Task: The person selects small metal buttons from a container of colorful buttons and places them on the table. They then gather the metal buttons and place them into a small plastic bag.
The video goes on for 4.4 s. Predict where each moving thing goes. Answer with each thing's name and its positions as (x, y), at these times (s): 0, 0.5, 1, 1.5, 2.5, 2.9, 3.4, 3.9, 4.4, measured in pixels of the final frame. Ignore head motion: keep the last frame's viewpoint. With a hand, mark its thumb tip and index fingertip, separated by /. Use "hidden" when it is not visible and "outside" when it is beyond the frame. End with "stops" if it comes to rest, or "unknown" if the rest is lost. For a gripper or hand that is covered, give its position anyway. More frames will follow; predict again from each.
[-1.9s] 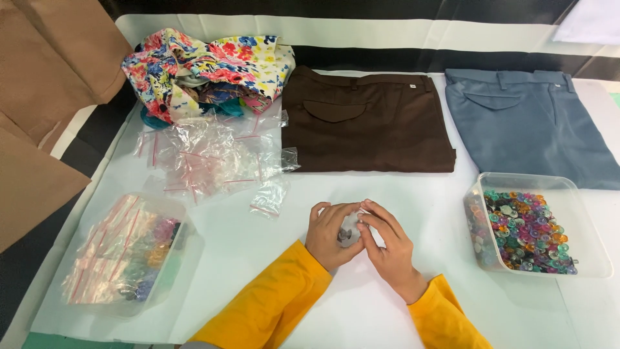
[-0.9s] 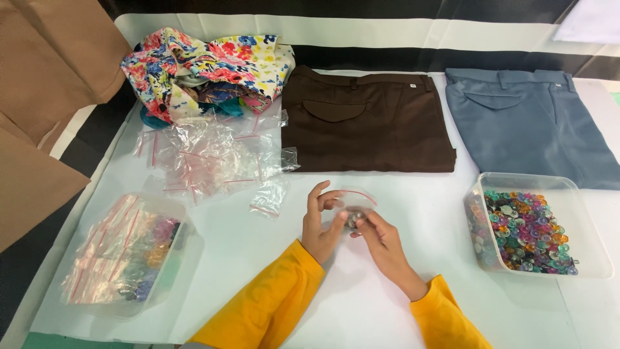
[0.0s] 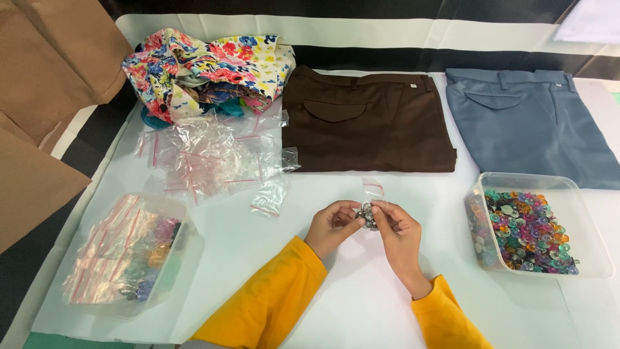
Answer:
left hand: (362, 222)/(360, 207) (359, 220)/(359, 213) (357, 222)/(357, 218) (357, 220)/(363, 216) (360, 226)/(357, 223) (354, 212)/(353, 206) (363, 220)/(363, 217) (361, 218)/(362, 213) (362, 225)/(360, 210)
right hand: (376, 209)/(372, 203) (373, 206)/(371, 203) (367, 212)/(369, 203) (368, 212)/(371, 209) (363, 224)/(363, 209) (369, 213)/(367, 206) stops

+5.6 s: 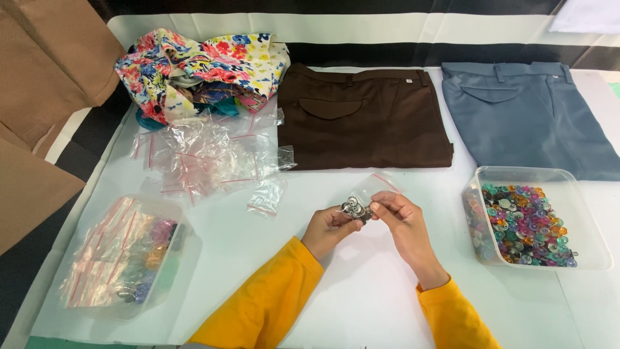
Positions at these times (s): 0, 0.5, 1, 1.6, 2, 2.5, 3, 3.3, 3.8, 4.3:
small clear zip bag of metal buttons: (362, 202) (365, 205) (366, 203) (371, 209) (372, 210) (369, 213) (372, 212) (366, 197) (360, 205) (357, 204)
left hand: (362, 224)/(361, 221) (362, 225)/(359, 223) (365, 225)/(359, 203) (354, 213)/(360, 210) (355, 214)/(364, 211) (360, 222)/(364, 211) (365, 222)/(363, 214) (359, 215)/(352, 205) (350, 213)/(352, 210) (358, 215)/(354, 202)
right hand: (374, 205)/(372, 199) (372, 213)/(372, 203) (372, 205)/(371, 199) (361, 210)/(361, 202) (365, 211)/(362, 203) (360, 214)/(358, 209) (371, 210)/(364, 202) (365, 217)/(364, 194) (361, 218)/(361, 206) (370, 205)/(362, 200)

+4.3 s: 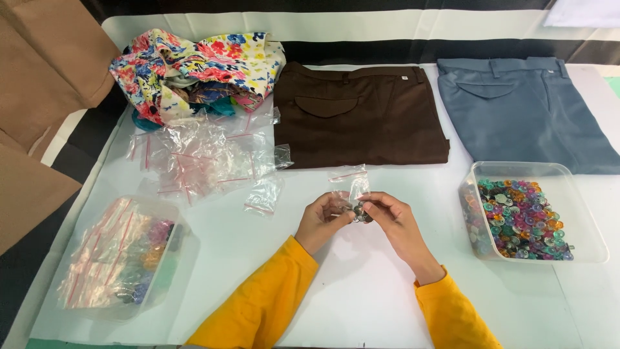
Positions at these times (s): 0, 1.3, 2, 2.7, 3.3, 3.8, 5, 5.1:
small clear zip bag of metal buttons: (355, 203) (362, 213) (363, 212) (354, 210) (357, 218) (355, 222) stops
left hand: (356, 214)/(351, 201) (362, 226)/(359, 207) (361, 227)/(358, 204) (343, 202)/(343, 203) (345, 202)/(342, 211) (348, 205)/(343, 213) (355, 214)/(350, 213) (353, 211)/(351, 213)
right hand: (367, 204)/(359, 199) (365, 215)/(361, 208) (370, 208)/(362, 206) (370, 201)/(366, 208) (372, 201)/(371, 210) (365, 207)/(364, 206) (358, 211)/(356, 211) (360, 210)/(357, 210)

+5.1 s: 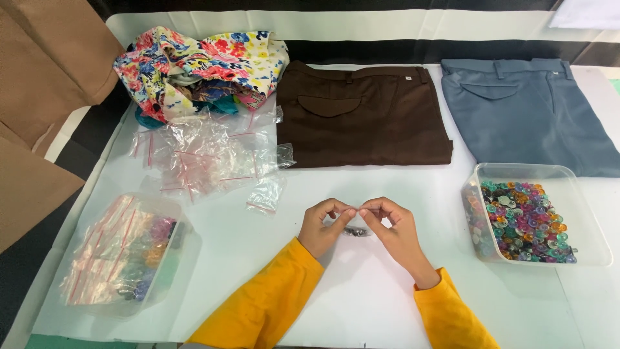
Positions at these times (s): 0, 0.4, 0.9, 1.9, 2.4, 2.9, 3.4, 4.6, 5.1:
small clear zip bag of metal buttons: (356, 225) (356, 221) (359, 218) (356, 222) (357, 217) (355, 225) (344, 223) (144, 235) (151, 236)
left hand: (354, 212)/(352, 214) (345, 203)/(342, 211) (354, 213)/(348, 210) (351, 207)/(348, 212) (347, 205)/(346, 207) (352, 211)/(348, 215) (346, 210)/(338, 207) (132, 250)/(123, 249) (131, 249)/(124, 245)
right hand: (361, 211)/(359, 211) (371, 206)/(366, 209) (378, 201)/(371, 207) (366, 208)/(364, 212) (369, 206)/(365, 208) (355, 213)/(353, 213) (352, 224)/(345, 219) (134, 224)/(132, 215) (146, 214)/(133, 203)

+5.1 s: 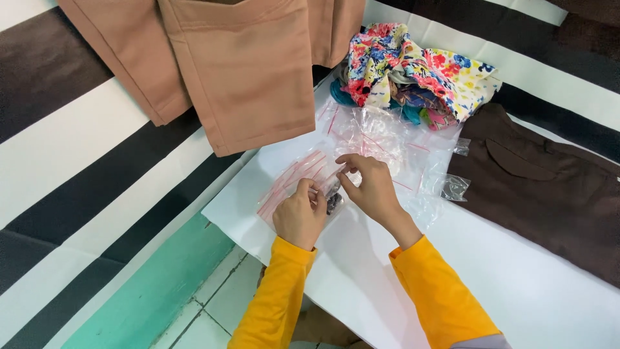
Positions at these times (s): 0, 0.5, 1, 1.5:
left hand: (319, 196)/(315, 190) (317, 194)/(312, 191) (316, 191)/(304, 161) (359, 232)/(366, 213)
right hand: (342, 175)/(338, 161) (340, 178)/(337, 157) (341, 182)/(336, 169) (373, 242)/(367, 225)

